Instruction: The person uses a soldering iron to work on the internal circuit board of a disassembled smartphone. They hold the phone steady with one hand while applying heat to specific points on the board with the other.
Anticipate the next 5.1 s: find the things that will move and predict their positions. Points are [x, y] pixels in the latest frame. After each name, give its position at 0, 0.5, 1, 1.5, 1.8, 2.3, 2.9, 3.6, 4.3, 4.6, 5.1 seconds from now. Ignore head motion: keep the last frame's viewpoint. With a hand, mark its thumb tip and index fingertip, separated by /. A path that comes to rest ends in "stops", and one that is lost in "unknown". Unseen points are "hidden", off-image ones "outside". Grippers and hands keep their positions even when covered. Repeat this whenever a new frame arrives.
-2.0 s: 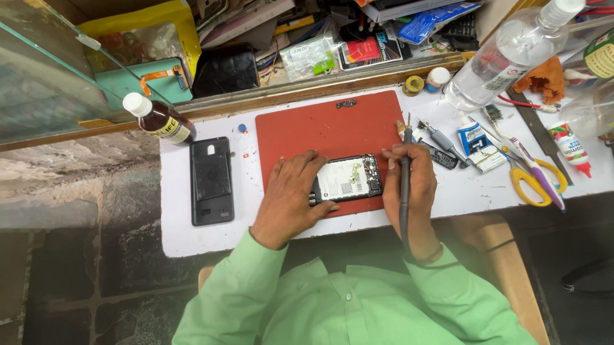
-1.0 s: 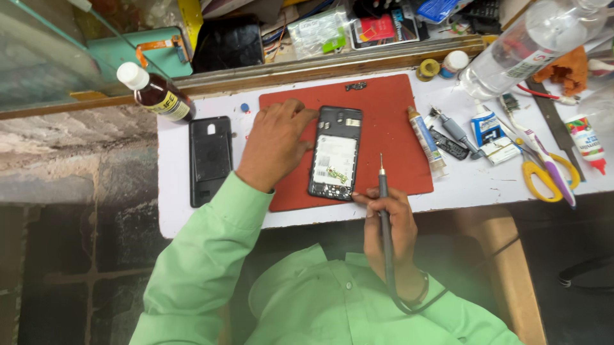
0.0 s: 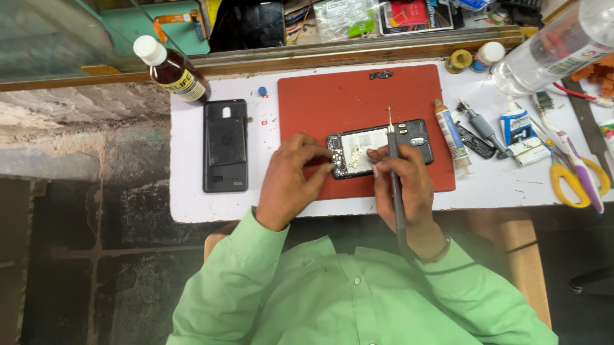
soldering iron: [394, 168] [376, 158] [374, 150] [388, 158] [389, 166] [389, 171] [374, 174] [397, 202] [397, 205] [397, 205] [390, 187]
left hand: [330, 168]/[330, 155] [341, 161]/[344, 156] [348, 157]/[346, 148] [350, 148]/[353, 135] [351, 157]/[352, 147] [351, 148]/[355, 134] [347, 146]/[352, 137] [352, 155]/[361, 149] [350, 159]/[364, 158] [352, 164]/[362, 157] [354, 162]/[360, 156]
right hand: [377, 169]/[382, 163] [355, 165]/[363, 149] [358, 162]/[360, 142] [363, 161]/[374, 143] [363, 170]/[376, 154] [353, 172]/[375, 161] [352, 173]/[363, 166] [379, 207]/[384, 198] [381, 194]/[380, 181] [381, 195]/[380, 182] [364, 180]/[374, 171]

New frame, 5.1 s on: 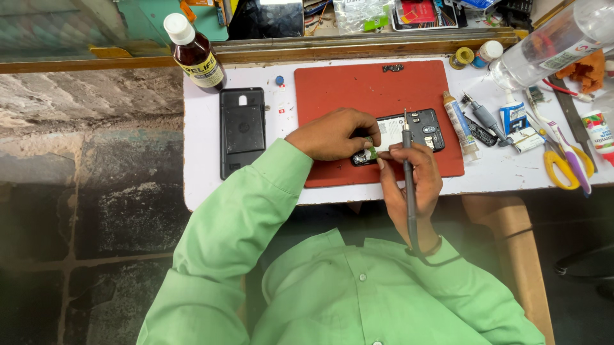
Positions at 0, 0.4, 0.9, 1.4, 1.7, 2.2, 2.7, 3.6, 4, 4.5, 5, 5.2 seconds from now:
left hand: [368, 148]/[373, 142] [366, 155]/[376, 146] [363, 157]/[378, 144] [362, 156]/[377, 143] [361, 156]/[379, 138] [360, 154]/[378, 136] [361, 154]/[377, 133] [363, 154]/[377, 130] stops

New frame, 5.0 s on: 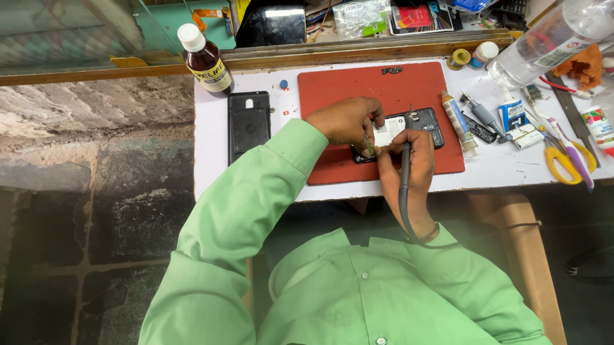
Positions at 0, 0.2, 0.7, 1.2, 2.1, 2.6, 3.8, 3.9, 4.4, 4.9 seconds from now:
soldering iron: [406, 157] [405, 157] [405, 158] [407, 157] [413, 159] [441, 198] [433, 184] stops
right hand: [380, 149]/[396, 141] [379, 151]/[394, 143] [378, 149]/[395, 140] [377, 149]/[396, 140] [382, 147]/[402, 138] [415, 189]/[418, 172] [401, 170]/[403, 161] stops

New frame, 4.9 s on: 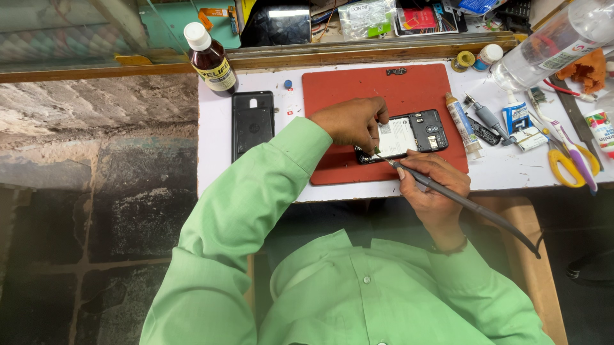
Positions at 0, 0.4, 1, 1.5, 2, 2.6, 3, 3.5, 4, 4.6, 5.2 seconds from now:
soldering iron: [435, 186] [435, 187] [437, 186] [442, 182] [442, 182] [442, 184] [443, 189] [412, 166] [413, 164] [415, 160] [416, 157]
right hand: [402, 169]/[405, 160] [401, 169]/[404, 159] [404, 169]/[406, 159] [408, 166]/[412, 161] [409, 167]/[413, 161] [409, 168]/[412, 163] [416, 165]/[417, 153] [382, 150]/[395, 140] [385, 151]/[400, 139] [385, 150]/[400, 137] [383, 147]/[399, 134]

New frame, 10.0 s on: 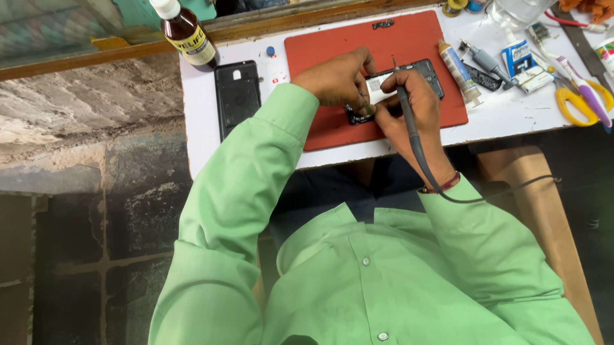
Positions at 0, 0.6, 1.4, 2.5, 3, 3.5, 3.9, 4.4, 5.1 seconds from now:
small green circuit board: [366, 109] [363, 104] [367, 105] [373, 99] [378, 104] [376, 100] [377, 100] [374, 102] [362, 105]
left hand: [361, 109]/[369, 73] [354, 113]/[370, 73] [358, 110]/[371, 72] [362, 114]/[359, 110] [363, 112]/[365, 109] [366, 106]/[358, 105] [362, 109]/[358, 109] [369, 108]/[360, 106] [360, 119]/[358, 85]
right hand: [375, 105]/[387, 88] [378, 104]/[386, 89] [378, 103]/[389, 91] [386, 101]/[397, 91] [386, 101]/[400, 89] [385, 101]/[400, 90] [387, 101]/[399, 90] [385, 103]/[397, 92] [379, 106]/[390, 96]

